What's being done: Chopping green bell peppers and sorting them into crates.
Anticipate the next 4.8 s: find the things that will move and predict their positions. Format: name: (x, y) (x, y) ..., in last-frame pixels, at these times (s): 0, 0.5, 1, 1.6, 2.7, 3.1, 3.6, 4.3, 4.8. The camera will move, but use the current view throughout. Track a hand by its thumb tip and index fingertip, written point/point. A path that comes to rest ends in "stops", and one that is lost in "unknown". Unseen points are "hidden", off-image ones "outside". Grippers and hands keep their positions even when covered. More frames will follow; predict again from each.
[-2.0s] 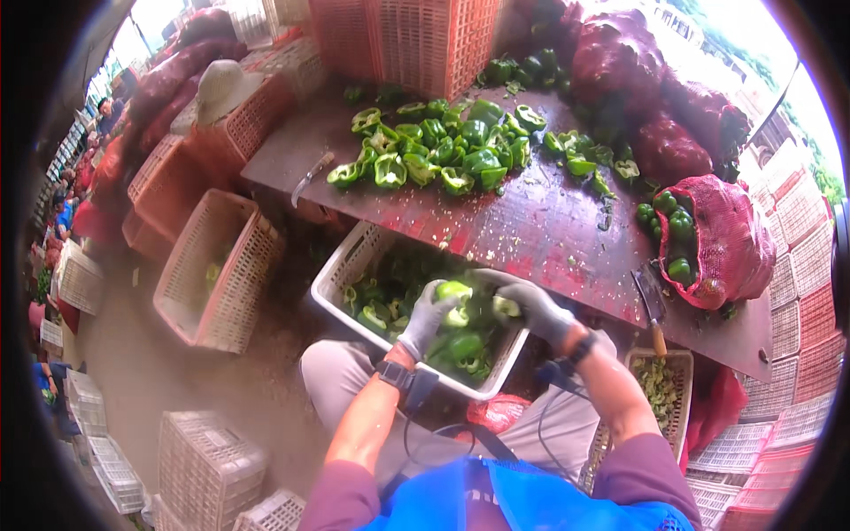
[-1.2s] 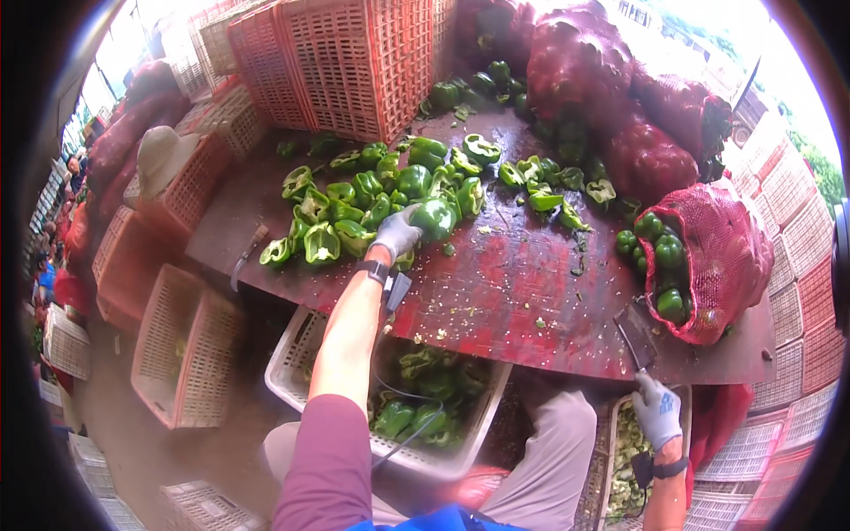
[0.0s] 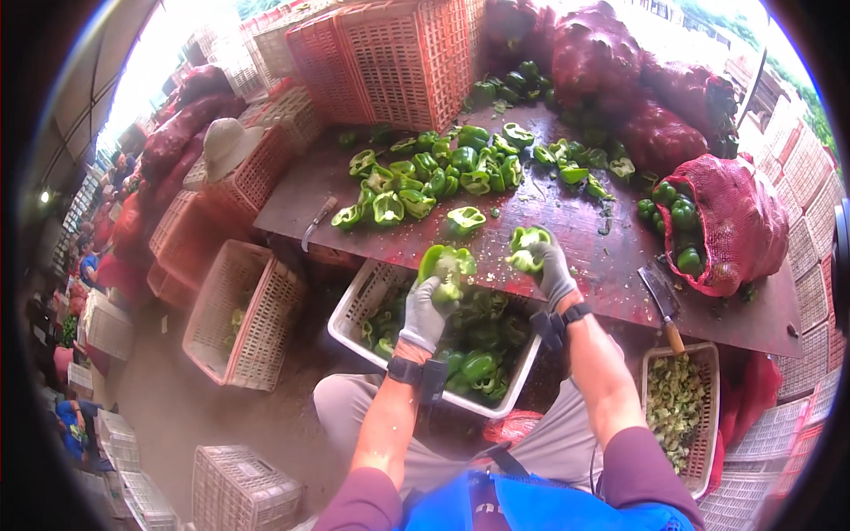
green pepper half: (446, 267) (472, 286) (459, 306) (456, 303) hidden hidden hidden hidden hidden
green pepper half: (529, 248) (551, 250) (551, 250) (551, 250) (551, 250) (547, 251) (491, 308) hidden hidden
green pepper half: (465, 220) (465, 220) (465, 220) (465, 220) (465, 220) (465, 220) (465, 220) (473, 210) (516, 278)
left hand: (430, 282)/(434, 270) (473, 295)/(465, 280) (467, 309)/(470, 300) (443, 306)/(446, 303) (498, 321)/(489, 302) (508, 338)/(505, 321) (490, 310)/(484, 296) (456, 234)/(463, 218) (506, 308)/(495, 272)
right hand: (526, 252)/(525, 228) (490, 295)/(489, 267) (468, 324)/(467, 306) (461, 289)/(461, 284) (573, 253)/(572, 245) (552, 242)/(551, 234) (501, 306)/(508, 305) (678, 390)/(693, 366) (511, 282)/(511, 258)

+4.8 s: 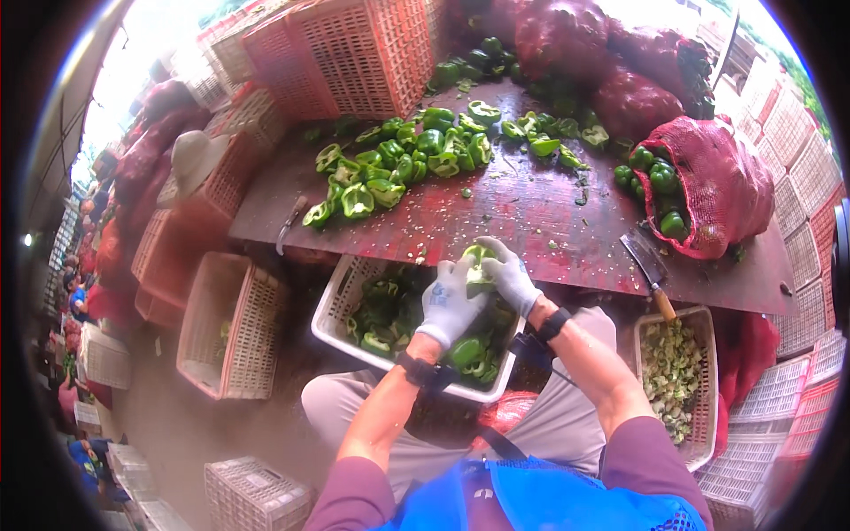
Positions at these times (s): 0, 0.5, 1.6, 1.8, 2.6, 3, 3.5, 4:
green pepper half: (477, 264) (419, 331) hidden hidden hidden hidden hidden hidden
green pepper half: (357, 200) (357, 200) (357, 200) (357, 198) (403, 284) (406, 304) (419, 306) (466, 325)
left hand: (478, 293)/(463, 258) (422, 301)/(443, 292) (386, 244)/(367, 230) (364, 225)/(359, 210) (428, 301)/(432, 294) (427, 311)/(428, 311) (428, 307)/(437, 307) (436, 325)/(438, 306)
right hand: (480, 266)/(478, 242) (456, 329)/(435, 303) (664, 327)/(673, 318) (662, 343)/(666, 331) (412, 291)/(403, 275) (419, 297)/(411, 293) (440, 317)/(429, 300) (446, 324)/(447, 313)

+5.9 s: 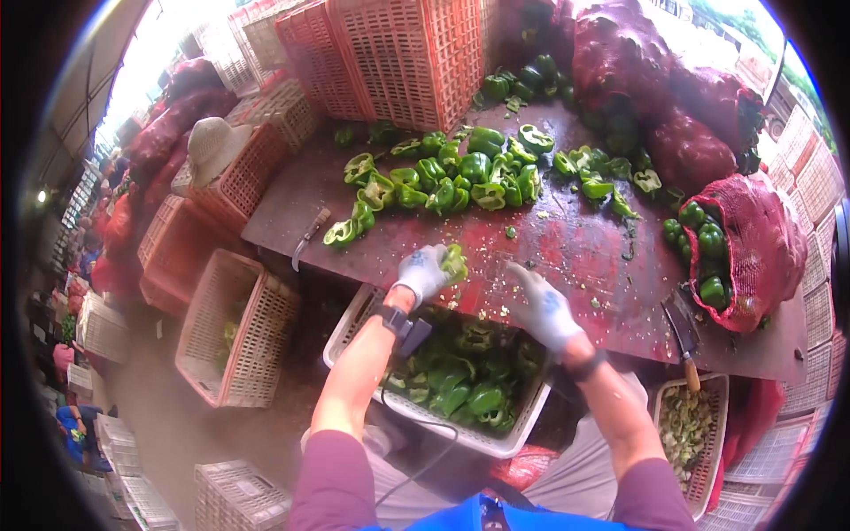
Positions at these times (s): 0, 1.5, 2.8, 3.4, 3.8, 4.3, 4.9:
green pepper half: (341, 232) (341, 232) (436, 303) hidden hidden hidden hidden
green pepper half: (361, 215) (361, 215) (361, 215) (361, 215) (383, 233) (456, 309) (454, 347)
left hand: (459, 269)/(439, 262) (436, 334)/(424, 321) (416, 338)/(414, 334) (372, 254)/(361, 230) (377, 231)/(371, 222) (448, 327)/(439, 300) (453, 356)/(453, 339)
right hand: (512, 303)/(512, 266) (597, 359)/(582, 337) (436, 317)/(449, 314) (497, 316)/(490, 324) (476, 364)/(473, 371) (452, 316)/(450, 325) (458, 359)/(472, 353)

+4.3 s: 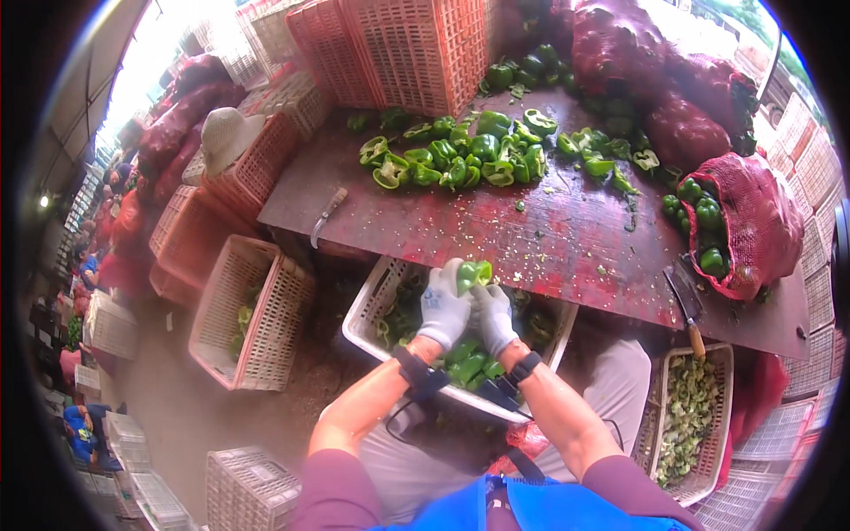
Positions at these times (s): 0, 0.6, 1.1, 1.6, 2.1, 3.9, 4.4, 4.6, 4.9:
green pepper half: (473, 275) (474, 315) (399, 294) hidden hidden hidden hidden hidden hidden
green pepper half: (390, 171) (390, 171) (390, 171) (391, 168) (407, 190) (470, 313) (516, 325) (486, 332) hidden
left hand: (465, 291)/(457, 266) (471, 318)/(471, 302) (406, 304)/(378, 270) (391, 180)/(373, 172) (395, 184)/(390, 180) (473, 315)/(460, 298) (503, 332)/(502, 328) (485, 335)/(481, 326) (497, 348)/(492, 325)
right hand: (469, 283)/(466, 294) (477, 320)/(489, 315) (588, 281)/(592, 265) (718, 401)/(726, 390) (724, 360)/(726, 357) (556, 285)/(544, 280) (508, 327)/(516, 313) (634, 328)/(645, 316) (685, 350)/(697, 324)

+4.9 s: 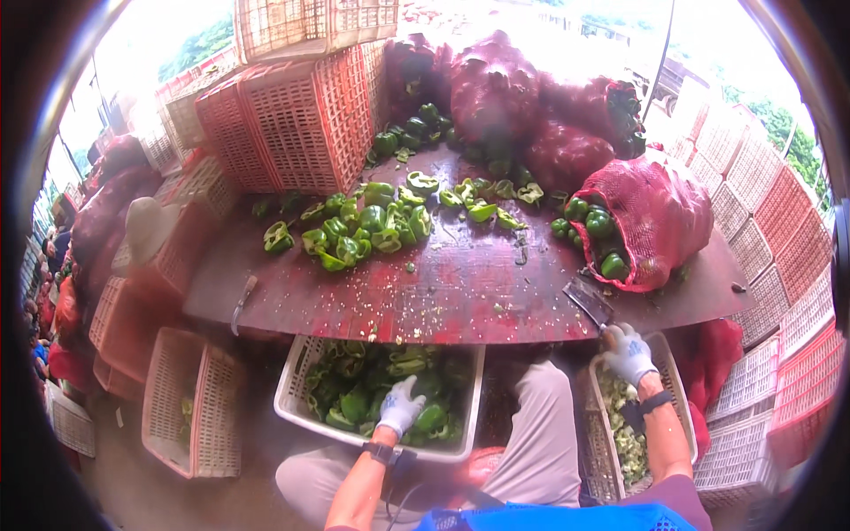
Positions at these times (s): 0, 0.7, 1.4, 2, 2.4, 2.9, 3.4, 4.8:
green pepper half: (481, 211) (451, 232) (344, 382) (368, 400) (382, 402) (423, 396) hidden hidden
left hand: (424, 400)/(415, 380) (434, 409)/(433, 394) (325, 382)/(342, 369) (357, 391)/(370, 379) (384, 394)/(384, 395) (407, 391)/(420, 402) (418, 412)/(402, 390) (391, 391)/(390, 396)
right hand: (608, 355)/(613, 328) (477, 246)/(469, 240) (391, 355)/(386, 342) (385, 412)/(375, 389) (386, 415)/(390, 411) (431, 423)/(426, 413) (611, 348)/(609, 326) (436, 314)/(434, 298)

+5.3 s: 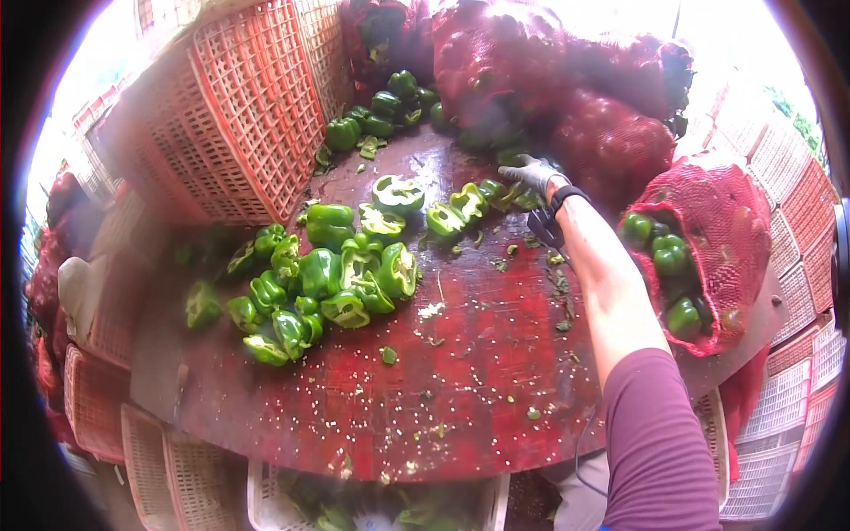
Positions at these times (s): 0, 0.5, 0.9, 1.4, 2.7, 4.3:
green pepper half: (445, 219) (445, 320) (438, 385) (438, 385) (438, 385) outside
green pepper half: (564, 207) (564, 207) (562, 204) (415, 455) (366, 525) hidden
left hand: (386, 527)/(365, 510) (404, 517)/(382, 499) (411, 506)/(388, 484) (360, 498)/(364, 479) (387, 524)/(351, 495) (370, 518)/(375, 500)
right hand: (497, 176)/(512, 163) (435, 312)/(434, 288) (564, 220)/(558, 206) (433, 452)/(428, 438) (647, 449)/(650, 438) outside

